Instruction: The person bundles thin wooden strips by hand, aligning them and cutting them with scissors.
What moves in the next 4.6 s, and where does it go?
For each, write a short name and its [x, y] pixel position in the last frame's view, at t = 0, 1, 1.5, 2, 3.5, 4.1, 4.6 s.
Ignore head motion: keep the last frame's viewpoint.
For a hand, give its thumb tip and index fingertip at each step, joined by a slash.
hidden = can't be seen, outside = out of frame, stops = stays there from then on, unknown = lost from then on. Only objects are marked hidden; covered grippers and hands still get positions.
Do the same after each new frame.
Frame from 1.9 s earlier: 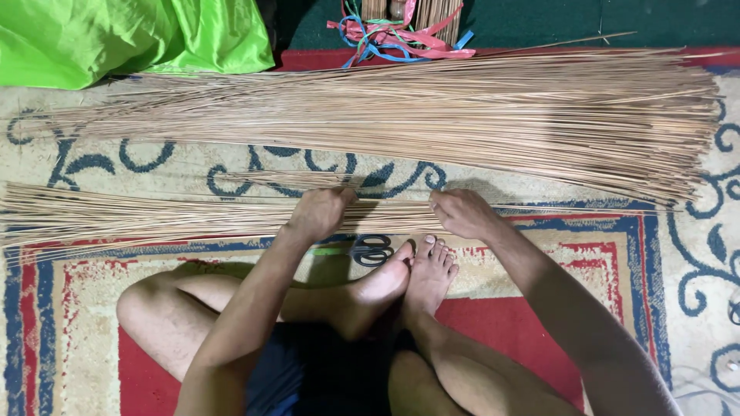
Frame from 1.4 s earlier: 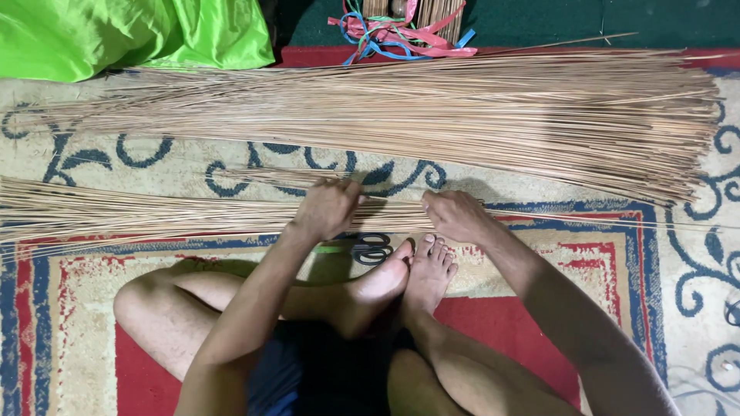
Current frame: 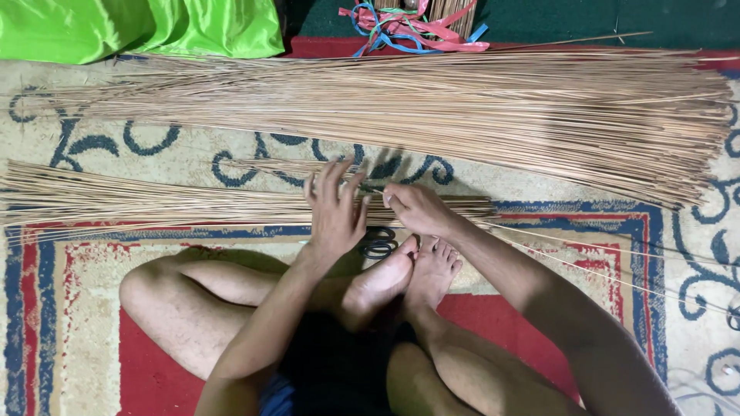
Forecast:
black-handled scissors: [364, 243] [364, 243] [358, 247] [355, 246] [350, 210] [355, 209] [344, 188]
small bunch of long thin wooden strips: [402, 200] [381, 190] [380, 205] [379, 208] [364, 220] [367, 220] [392, 227]
left hand: [368, 192]/[366, 170] [331, 167]/[339, 154] [327, 174]/[334, 161] [321, 175]/[329, 163] [334, 201]/[340, 185] [335, 202]/[339, 186] [340, 194]/[352, 194]
right hand: [393, 203]/[388, 209] [390, 201]/[393, 195] [377, 250]/[381, 246] [369, 254]/[373, 248] [380, 231]/[397, 208] [381, 232]/[401, 213] [370, 194]/[372, 185]

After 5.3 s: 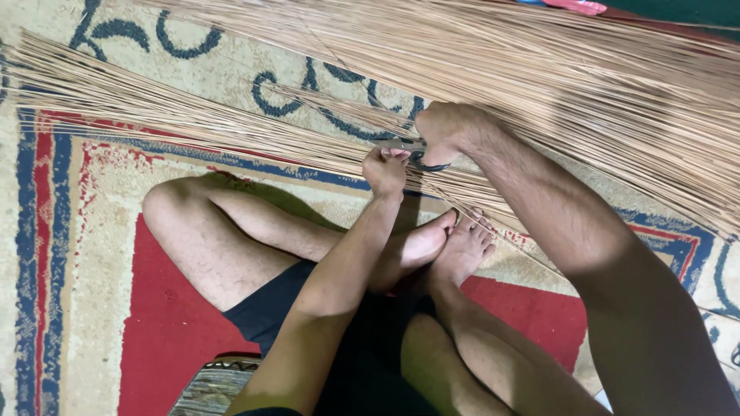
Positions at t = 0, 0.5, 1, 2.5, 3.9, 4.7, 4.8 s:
black-handled scissors: [410, 150] [417, 170] [395, 197] [400, 208] stops
small bunch of long thin wooden strips: [437, 199] [436, 223] [432, 225] [430, 164] [433, 169] [455, 168] [457, 170]
left hand: [386, 149]/[398, 149] [356, 171]/[367, 162] [333, 164]/[343, 154] [402, 168]/[415, 162] [411, 187]/[415, 182] [425, 168]/[424, 169] [429, 171]/[426, 169]
right hand: [440, 158]/[435, 147] [428, 187]/[443, 184] [411, 205]/[411, 196] [451, 175]/[451, 179] [444, 187]/[436, 182] [548, 199]/[547, 187] [547, 203]/[546, 193]

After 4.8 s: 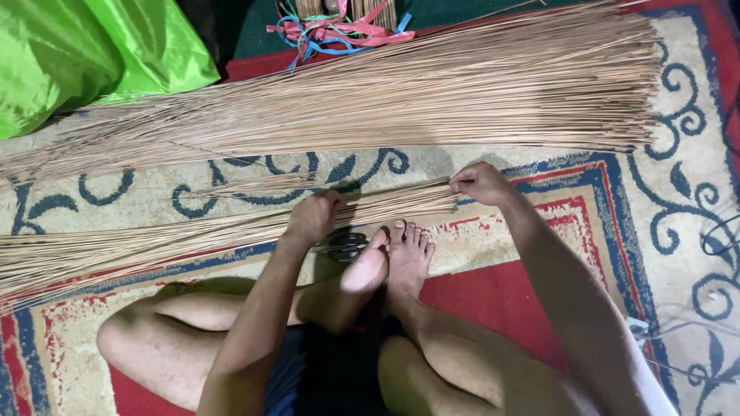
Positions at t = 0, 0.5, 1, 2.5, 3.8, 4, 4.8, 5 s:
long thin wooden strip: hidden hidden hidden [261, 131] [305, 161] [324, 163] [345, 173] [344, 170]
left hand: [339, 206]/[338, 205] [336, 207]/[339, 207] [339, 212]/[338, 207] [243, 136]/[238, 136] [246, 181]/[248, 180] [294, 176]/[292, 178] [334, 181]/[336, 179] [319, 177]/[322, 178]
right hand: [453, 188]/[449, 180] [457, 195]/[454, 184] [458, 192]/[452, 184] [286, 136]/[289, 128] [375, 146]/[374, 146] [368, 155]/[366, 155] [362, 176]/[365, 176] [382, 170]/[379, 169]

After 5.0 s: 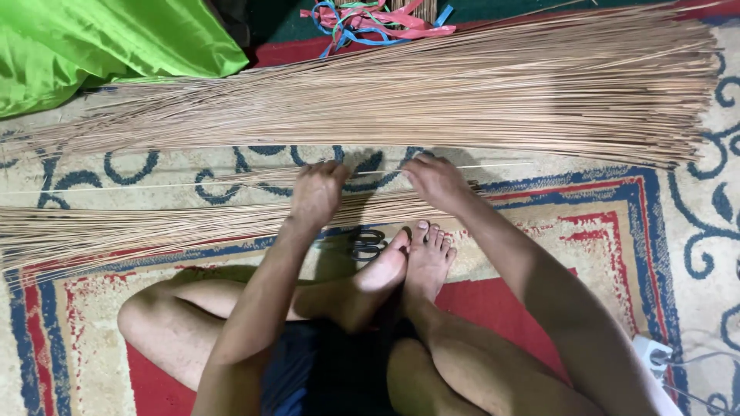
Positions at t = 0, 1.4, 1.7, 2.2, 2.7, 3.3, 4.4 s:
long thin wooden strip: [370, 172] [315, 190] [315, 192] [310, 194] [301, 200] [301, 201] hidden
left hand: [344, 177]/[346, 178] [372, 196]/[375, 196] [367, 197]/[372, 199] [364, 193]/[369, 193] [367, 197]/[374, 181] [372, 195]/[380, 193] [377, 213]/[375, 195]
right hand: [408, 175]/[405, 174] [491, 185]/[484, 178] [497, 189]/[482, 181] [490, 185]/[477, 180] [494, 182]/[483, 181] [498, 176]/[488, 170] [479, 182]/[480, 172]

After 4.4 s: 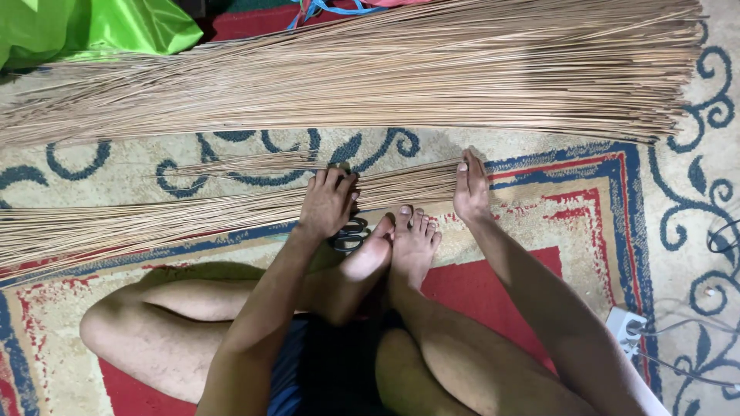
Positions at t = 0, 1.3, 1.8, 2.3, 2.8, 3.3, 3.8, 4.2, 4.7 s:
left hand: [357, 197]/[354, 178] [362, 207]/[357, 178] [281, 179]/[284, 145] [276, 171]/[275, 149] [167, 176]/[169, 173] [217, 166]/[219, 167] [260, 162]/[250, 147] [248, 102]/[244, 102] [243, 96]/[245, 98]
right hand: [462, 162]/[463, 151] [462, 173]/[477, 162] [364, 141]/[362, 120] [315, 120]/[306, 101] [265, 163]/[259, 150] [281, 131]/[279, 128] [289, 147]/[282, 133] [297, 98]/[294, 91] [297, 94]/[296, 91]

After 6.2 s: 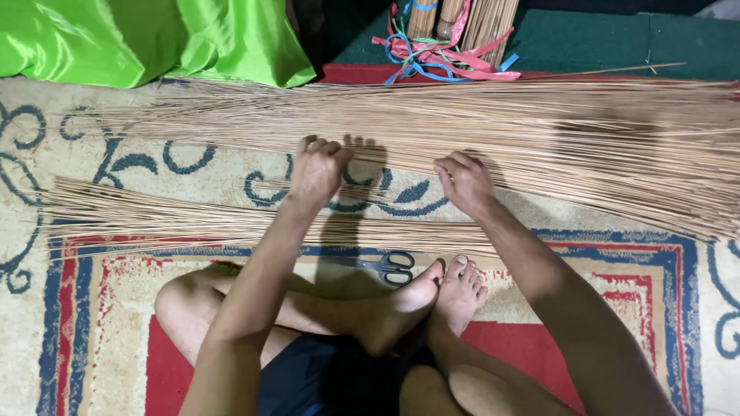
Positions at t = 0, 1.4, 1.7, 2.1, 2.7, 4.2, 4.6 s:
long thin wooden strip: [393, 162] [386, 211] [344, 207] [349, 204] [334, 204] [321, 189] [321, 192]
left hand: [349, 161]/[349, 160] [352, 217]/[355, 214] [392, 220]/[398, 216] [415, 219]/[421, 220] [415, 214]/[422, 214] [412, 206]/[414, 206] [414, 211]/[416, 211]
right hand: [436, 169]/[436, 168] [476, 225]/[472, 223] [486, 225]/[481, 220] [519, 224]/[512, 220] [524, 221]/[522, 222] [522, 213]/[522, 208] [523, 213]/[523, 208]

